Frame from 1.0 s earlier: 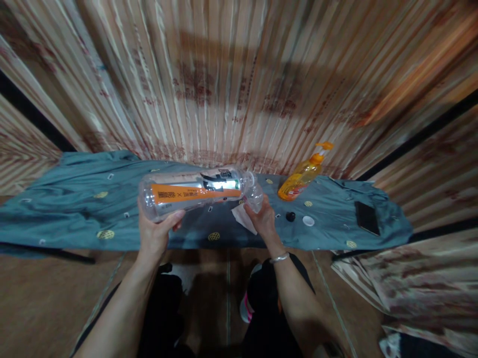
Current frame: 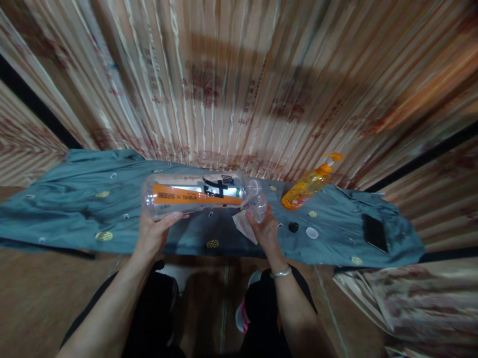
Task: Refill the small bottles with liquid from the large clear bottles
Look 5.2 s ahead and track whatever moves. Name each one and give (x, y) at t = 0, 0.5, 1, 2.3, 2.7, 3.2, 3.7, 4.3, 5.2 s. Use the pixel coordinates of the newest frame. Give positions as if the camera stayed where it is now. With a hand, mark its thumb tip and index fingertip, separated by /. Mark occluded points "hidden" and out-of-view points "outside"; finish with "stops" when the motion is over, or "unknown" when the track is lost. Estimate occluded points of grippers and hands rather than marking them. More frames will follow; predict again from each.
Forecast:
left hand: (186, 211)/(174, 193) (185, 212)/(171, 194) (188, 214)/(172, 194) (190, 214)/(172, 193) (190, 215)/(171, 193) (189, 215)/(164, 187) (188, 214)/(166, 188) stops

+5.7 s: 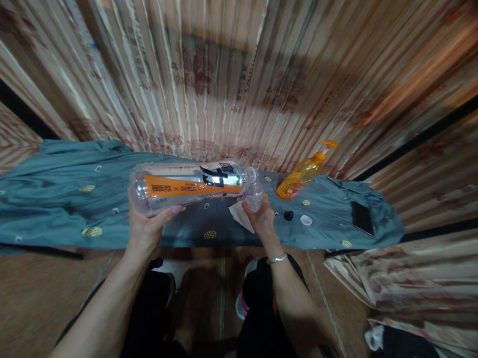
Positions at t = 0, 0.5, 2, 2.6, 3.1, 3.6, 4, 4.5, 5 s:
left hand: (184, 206)/(153, 177) (184, 207)/(153, 175) (184, 206)/(167, 183) (187, 208)/(171, 185) (185, 208)/(155, 181) (187, 208)/(157, 175) (184, 208)/(163, 176) (183, 209)/(161, 175) (185, 206)/(162, 171)

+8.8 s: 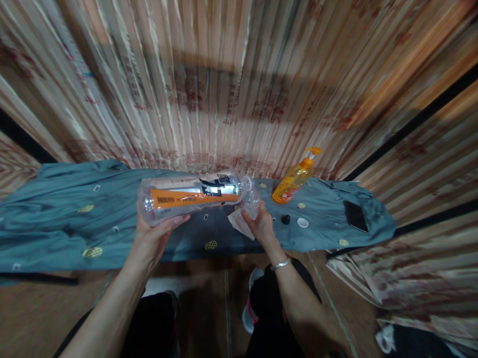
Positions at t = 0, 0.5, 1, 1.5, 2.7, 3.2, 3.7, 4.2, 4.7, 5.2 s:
left hand: (185, 215)/(158, 188) (185, 216)/(156, 186) (185, 216)/(157, 189) (186, 216)/(158, 188) (184, 217)/(159, 188) (161, 211)/(155, 187) (150, 211)/(156, 191) stops

